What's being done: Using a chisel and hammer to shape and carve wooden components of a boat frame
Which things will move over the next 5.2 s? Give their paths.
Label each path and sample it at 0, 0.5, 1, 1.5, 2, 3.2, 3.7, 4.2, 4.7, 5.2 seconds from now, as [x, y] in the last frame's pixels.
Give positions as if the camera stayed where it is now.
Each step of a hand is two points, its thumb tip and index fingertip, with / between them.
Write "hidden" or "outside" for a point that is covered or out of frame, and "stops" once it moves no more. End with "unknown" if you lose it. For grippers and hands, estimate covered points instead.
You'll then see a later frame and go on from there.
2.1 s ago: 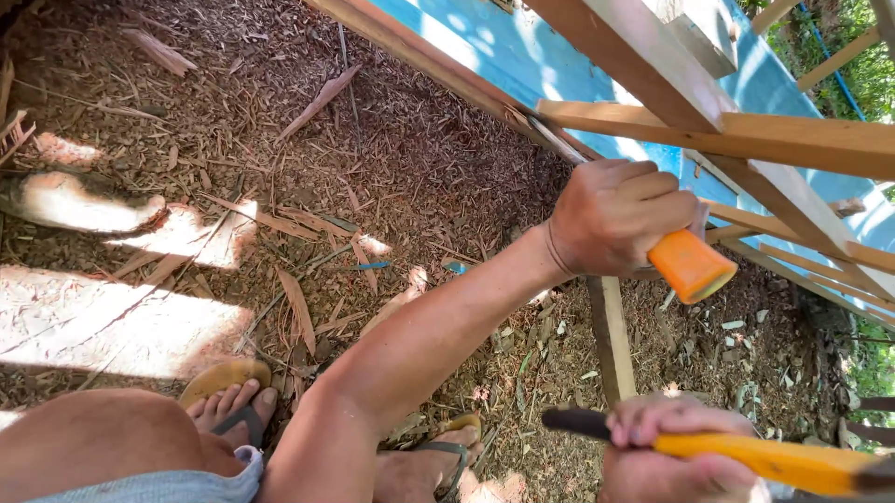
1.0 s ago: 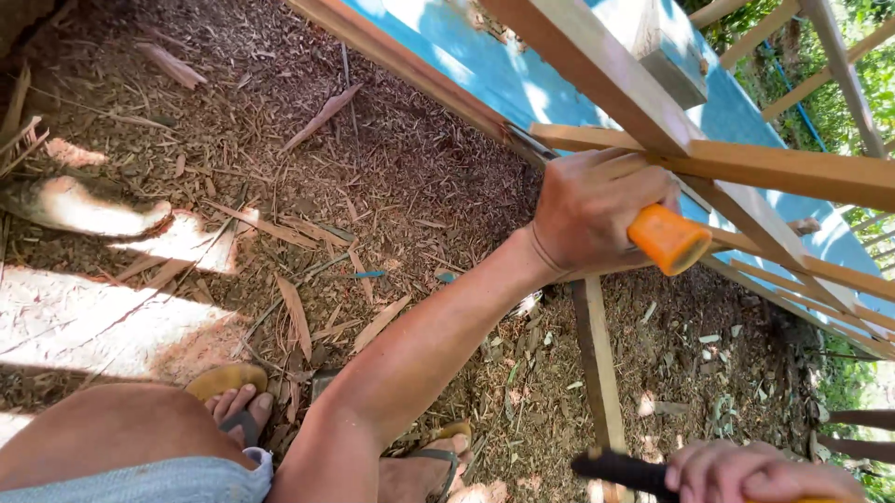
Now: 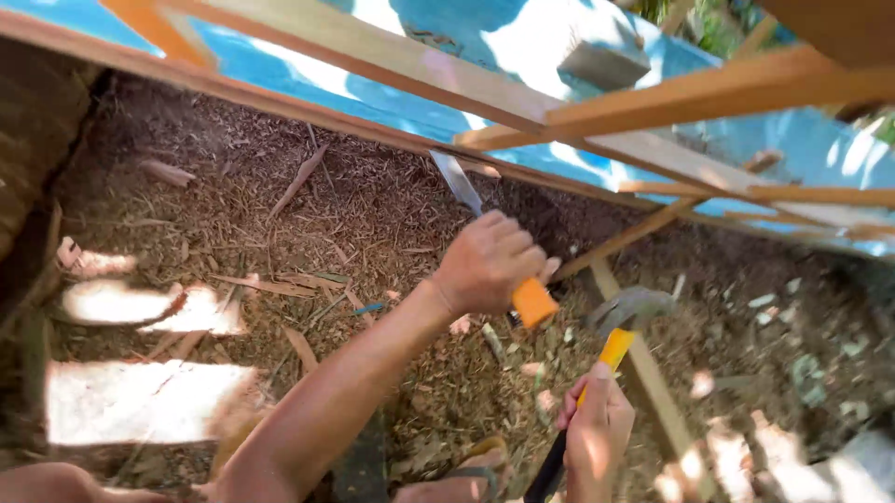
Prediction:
wide chisel with orange handle: [492, 238] [557, 333] [523, 292] [521, 255] [527, 256] [496, 250] [539, 218] [480, 245] [475, 236] [496, 235]
claw hammer with yellow and black handle: [594, 384] [476, 406] [456, 413] [485, 409] [535, 362] [520, 387] [538, 370] [555, 405] [516, 404] [529, 380]
left hand: [559, 268]/[528, 276] [584, 354]/[614, 352] [546, 341]/[560, 347] [551, 303]/[552, 302] [549, 294]/[563, 294] [520, 299]/[516, 296] [561, 263]/[550, 256] [500, 290]/[505, 288] [491, 278]/[495, 282] [525, 264]/[515, 266]
right hand: [597, 362]/[568, 396] [464, 398]/[470, 413] [452, 403]/[453, 400] [491, 387]/[476, 396] [548, 376]/[523, 368] [513, 377]/[522, 370] [530, 384]/[517, 382] [545, 405]/[529, 410] [503, 393]/[498, 383] [523, 395]/[519, 403]

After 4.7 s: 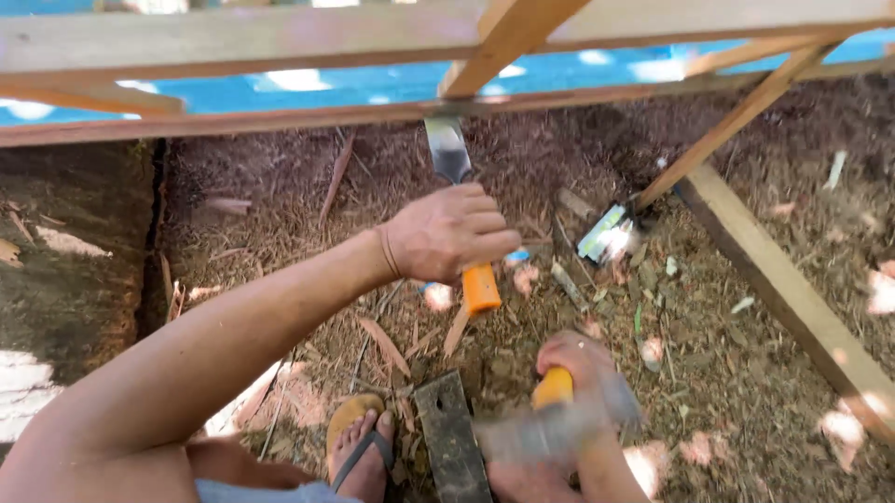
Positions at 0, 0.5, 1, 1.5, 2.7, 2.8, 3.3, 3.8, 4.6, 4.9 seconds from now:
wide chisel with orange handle: [463, 210] [478, 205] [468, 213] [458, 213] [428, 223] [421, 222] [422, 218] [416, 200] [402, 217] [410, 222]
claw hammer with yellow and black handle: [557, 388] [570, 358] [604, 419] [531, 334] [579, 393] [573, 395] [531, 424] [508, 334] [492, 333] [481, 342]
left hand: [494, 252]/[498, 256] [522, 230]/[510, 235] [512, 263]/[509, 252] [502, 266]/[499, 258] [464, 277]/[462, 268] [454, 272]/[454, 268] [456, 274]/[452, 264] [460, 226]/[449, 229] [446, 280]/[432, 255] [453, 280]/[436, 262]
right hand: [534, 379]/[538, 364] [558, 380]/[568, 383] [580, 425]/[562, 386] [520, 359]/[533, 343] [589, 394]/[551, 393] [557, 401]/[547, 390] [510, 357]/[514, 361] [502, 355]/[519, 348] [494, 348]/[502, 356] [467, 365]/[495, 348]

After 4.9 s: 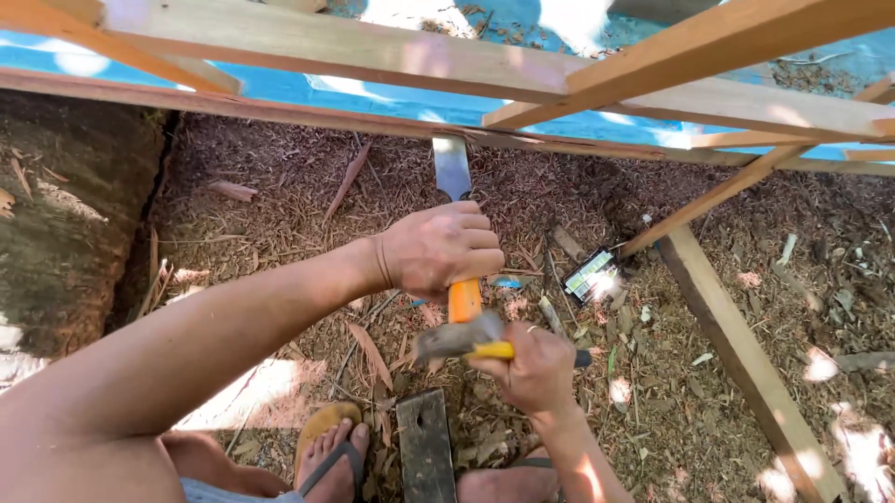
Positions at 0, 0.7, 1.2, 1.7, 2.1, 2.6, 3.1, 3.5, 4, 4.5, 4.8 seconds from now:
wide chisel with orange handle: [457, 229] [449, 221] [495, 229] [411, 231] [426, 229] [537, 269] [520, 239] [510, 233] [518, 218] [493, 232] [495, 227]
claw hammer with yellow and black handle: [503, 351] [505, 346] [547, 351] [598, 327] [598, 327] [541, 357] [602, 359] [618, 433] [567, 355] [598, 434] [554, 358]
thin wood sliver: hidden hidden [517, 134] [500, 139] [489, 142] [512, 274] [525, 347] stops
left hand: [491, 289]/[475, 270] [474, 278]/[469, 263] [519, 277]/[522, 277] [444, 269]/[449, 272] [460, 267]/[465, 272] [560, 303]/[551, 312] [545, 292]/[548, 287] [524, 292]/[540, 280] [540, 265]/[544, 256] [516, 282]/[517, 278] [518, 268]/[519, 262]
right hand: [484, 372]/[505, 359] [495, 364]/[509, 349] [536, 351]/[537, 363] [534, 125]/[496, 154] [530, 153]/[508, 155] [522, 368]/[541, 371] [562, 361]/[563, 365] [585, 366]/[581, 383] [556, 348]/[557, 361] [568, 373]/[567, 388] [546, 342]/[546, 355]

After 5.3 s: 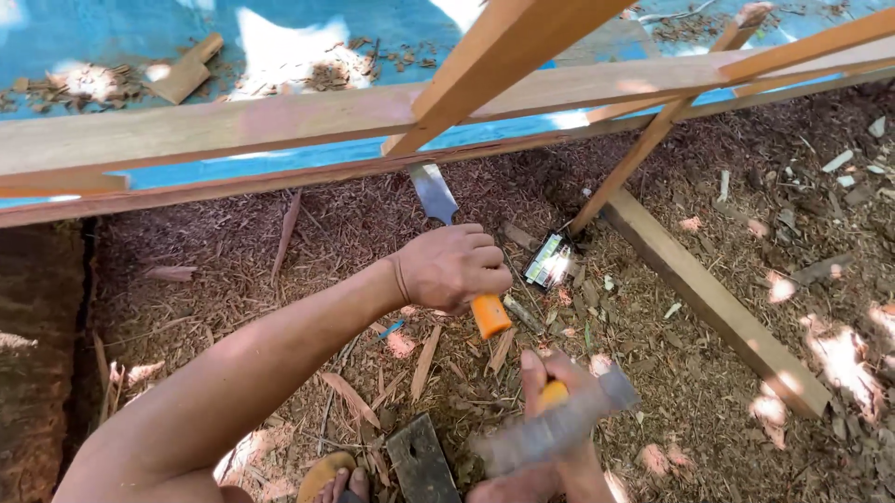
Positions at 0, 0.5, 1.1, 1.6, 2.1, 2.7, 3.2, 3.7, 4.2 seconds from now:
wide chisel with orange handle: [459, 247] [457, 221] [476, 204] [481, 187] [480, 184] [469, 216] [424, 210] [399, 213] [404, 220]
claw hammer with yellow and black handle: [554, 400] [543, 359] [647, 374] [682, 397] [559, 287] [581, 336] [686, 386] [492, 317] [507, 316]
left hand: [494, 288]/[491, 286] [517, 262]/[517, 247] [519, 212]/[536, 196] [525, 185]/[535, 173] [531, 193]/[531, 162] [533, 238]/[514, 231] [486, 215]/[465, 211] [457, 222]/[436, 216] [457, 227]/[442, 225]
right hand: [526, 359]/[535, 385] [524, 348]/[540, 378] [581, 355]/[589, 382] [684, 391]/[644, 374] [555, 308]/[556, 329] [591, 340]/[572, 349] [676, 369]/[642, 412] [514, 330]/[526, 336] [540, 332]/[550, 338]

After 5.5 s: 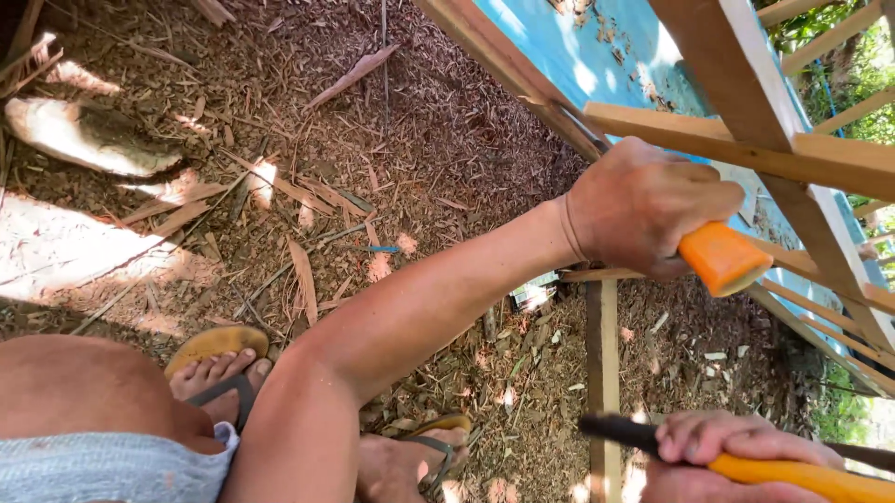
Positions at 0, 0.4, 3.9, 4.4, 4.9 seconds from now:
wide chisel with orange handle: [654, 196] [655, 194] hidden [477, 372] [495, 337]
claw hammer with yellow and black handle: [755, 468] [654, 353] [479, 355] stops
left hand: [738, 252]/[709, 218] [729, 262]/[692, 228] [545, 177]/[549, 163] [480, 176]/[491, 130] [495, 368]/[527, 338]
right hand: [737, 421]/[711, 426] [667, 378]/[629, 386] [388, 342]/[392, 338] [477, 370]/[474, 361] [588, 393]/[574, 383]

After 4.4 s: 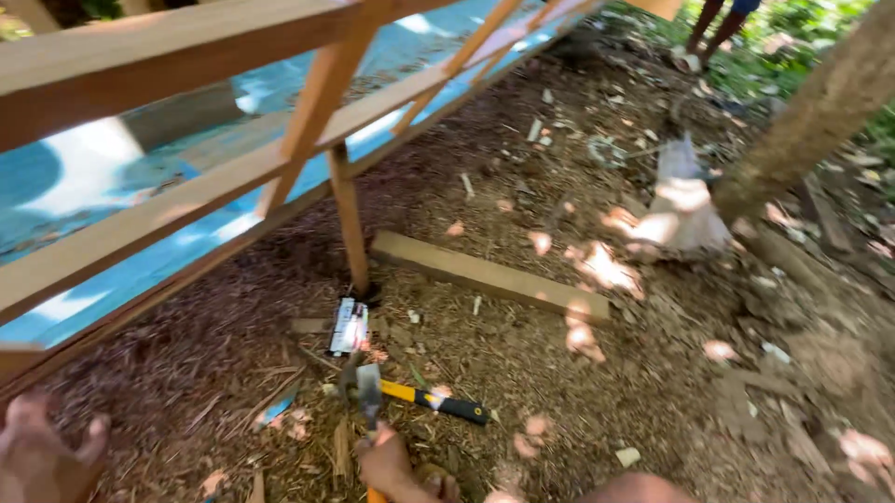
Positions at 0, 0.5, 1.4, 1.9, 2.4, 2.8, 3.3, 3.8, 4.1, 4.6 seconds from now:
wide chisel with orange handle: [373, 436] [245, 485] [142, 437] [88, 466] [130, 448] [139, 417] [82, 473] [85, 474] [134, 437] [177, 409]
claw hammer with yellow and black handle: [414, 395] [414, 395] [402, 415] [379, 411] [349, 459] [341, 452] [306, 469] outside outside outside
left hand: [116, 423]/[60, 410] [279, 493]/[285, 431] [221, 467]/[230, 457] [161, 498]/[150, 485] [183, 472]/[191, 439] [182, 443]/[174, 442] [147, 485]/[134, 484] [140, 498]/[135, 495] [187, 466]/[181, 452] [231, 437]/[218, 427]
right hand: [367, 440]/[366, 434] [329, 413]/[310, 426] [401, 437]/[407, 431] [331, 428]/[327, 436] [280, 452]/[298, 455] [260, 497]/[295, 502] [254, 488]/[271, 483] outside outside outside

